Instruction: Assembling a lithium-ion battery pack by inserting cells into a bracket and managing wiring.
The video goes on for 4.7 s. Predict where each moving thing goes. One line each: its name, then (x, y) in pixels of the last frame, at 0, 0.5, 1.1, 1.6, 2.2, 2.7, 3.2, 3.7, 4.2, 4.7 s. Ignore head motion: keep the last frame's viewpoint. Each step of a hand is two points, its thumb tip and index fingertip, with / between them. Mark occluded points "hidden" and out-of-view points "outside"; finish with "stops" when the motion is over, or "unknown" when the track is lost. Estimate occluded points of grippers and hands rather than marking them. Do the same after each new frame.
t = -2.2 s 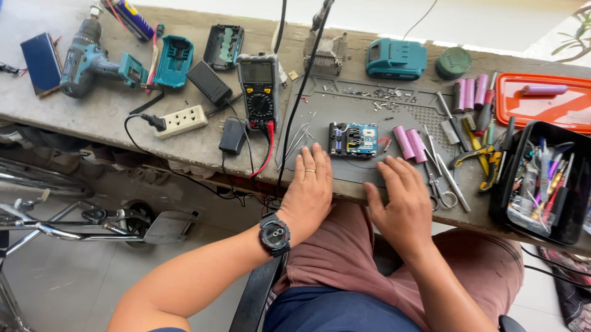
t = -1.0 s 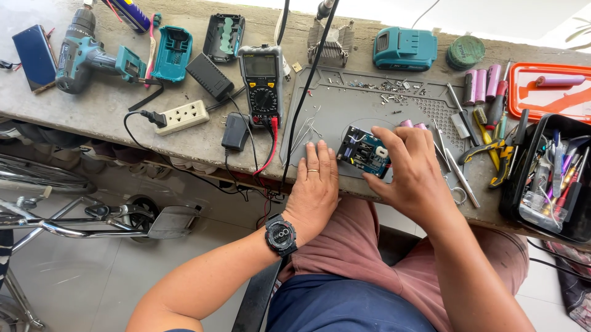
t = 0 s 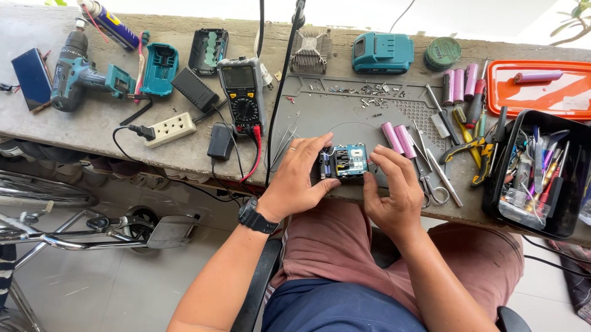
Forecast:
battery pack with circuit board: (344, 161) (346, 152) (345, 151) (344, 150) (343, 143) (337, 146) (340, 149) (340, 152) (343, 150) (348, 155)
metal tweezers: (421, 148) (421, 148) (421, 148) (421, 148) (421, 148) (421, 148) (416, 137) (417, 143) (377, 164) (377, 161)
left hand: (340, 184)/(331, 136) (338, 169)/(323, 132) (339, 169)/(323, 133) (339, 167)/(322, 132) (330, 152)/(323, 126) (350, 158)/(324, 122) (348, 158)/(323, 121) (348, 161)/(327, 125) (352, 157)/(330, 122) (356, 161)/(351, 135)
right hand: (368, 170)/(371, 154) (364, 171)/(361, 170) (371, 168)/(366, 166) (371, 166)/(367, 160) (370, 146)/(366, 138) (456, 168)/(453, 162) (418, 150)/(421, 139) (427, 152)/(423, 134) (380, 167)/(373, 162) (372, 163)/(370, 153)

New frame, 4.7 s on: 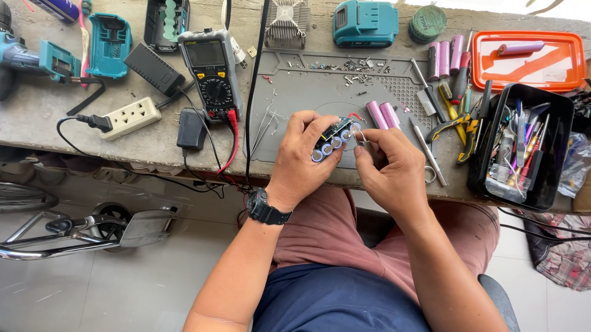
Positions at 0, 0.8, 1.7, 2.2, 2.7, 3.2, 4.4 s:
battery pack with circuit board: (334, 138) (330, 139) (331, 152) (337, 140) stops
metal tweezers: (365, 144) (370, 146) (380, 150) (372, 159) (355, 162) (351, 163) (347, 161)
left hand: (342, 144)/(336, 117) (340, 142)/(336, 124) (341, 162)/(344, 143) (327, 151)/(332, 119) (343, 167)/(324, 123) stops
right hand: (360, 146)/(358, 136) (364, 144)/(359, 133) (375, 151)/(372, 141) (363, 161)/(358, 149) (350, 161)/(341, 152) (352, 162)/(338, 153) (345, 161)/(334, 154)

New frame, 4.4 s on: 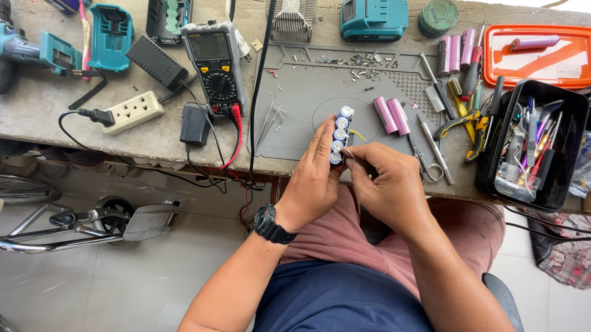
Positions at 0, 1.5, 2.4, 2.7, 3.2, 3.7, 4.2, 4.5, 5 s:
battery pack with circuit board: (341, 136) (341, 135) (338, 134) (326, 128) (326, 132) (330, 136) stops
metal tweezers: (354, 159) (349, 158) (366, 155) (402, 142) (368, 139) (376, 147) stops
left hand: (347, 163)/(331, 121) (346, 164)/(335, 121) (336, 165)/(334, 120) (310, 142)/(310, 114) (315, 141)/(312, 117) (328, 152)/(316, 114) (450, 202)/(452, 187) (481, 187)/(487, 180) (478, 182)/(476, 176)
right hand: (351, 159)/(340, 152) (349, 155)/(340, 155) (359, 159)/(353, 149) (402, 142)/(398, 125) (365, 143)/(372, 133) (443, 157)/(445, 153) (581, 168)/(583, 159) (562, 154)/(563, 148) (524, 153)/(521, 155)

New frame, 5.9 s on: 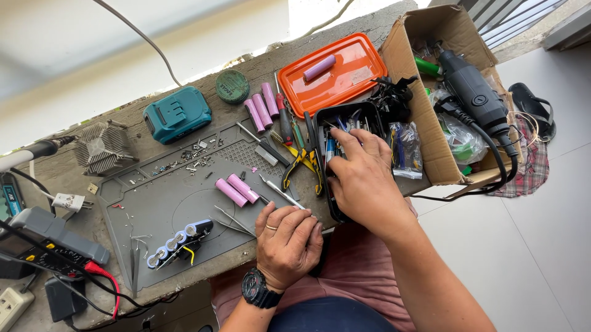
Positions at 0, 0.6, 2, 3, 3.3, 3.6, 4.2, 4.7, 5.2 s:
right hand: (334, 182)/(338, 173) (365, 162)/(362, 163) (374, 162)/(351, 151) (375, 151)/(344, 138) (364, 159)/(331, 142) (372, 141)/(347, 139) (350, 142)/(340, 139) (347, 154)/(351, 155) (351, 163)/(334, 156)

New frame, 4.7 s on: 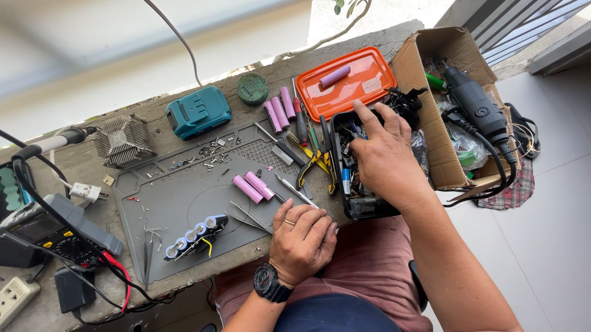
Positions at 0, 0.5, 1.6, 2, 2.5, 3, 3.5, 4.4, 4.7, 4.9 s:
right hand: (359, 156)/(362, 157) (362, 164)/(346, 157) (359, 159)/(346, 151) (358, 157)/(346, 148) (327, 130)/(324, 126) (386, 178)/(367, 174) (394, 186)/(358, 176) (399, 161)/(381, 147) (372, 183)/(377, 181) (370, 212)/(380, 185)

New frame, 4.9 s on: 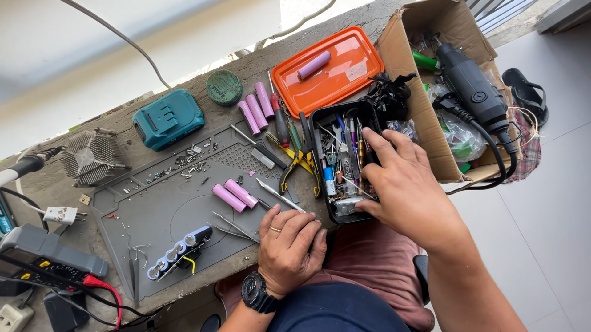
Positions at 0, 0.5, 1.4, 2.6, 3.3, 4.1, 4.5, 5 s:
small clear plastic case: (352, 206) (352, 206) (353, 202) (346, 171) (350, 193) (350, 193) (350, 193) hidden
thin white stick: (357, 188) (349, 148) (351, 148) (351, 148) (354, 142) hidden hidden hidden
left hand: (323, 230)/(319, 225) (322, 230)/(319, 225) (324, 229)/(320, 225) (323, 231)/(319, 227) (323, 231)/(320, 227) (323, 230)/(319, 226) (338, 240)/(342, 222) (341, 239)/(342, 219)
right hand: (360, 212)/(369, 182) (360, 169)/(364, 156) (361, 179)/(372, 183) (354, 163)/(364, 168) (370, 145)/(364, 139) (379, 124)/(360, 121) (360, 171)/(339, 176) (338, 195)/(327, 165)

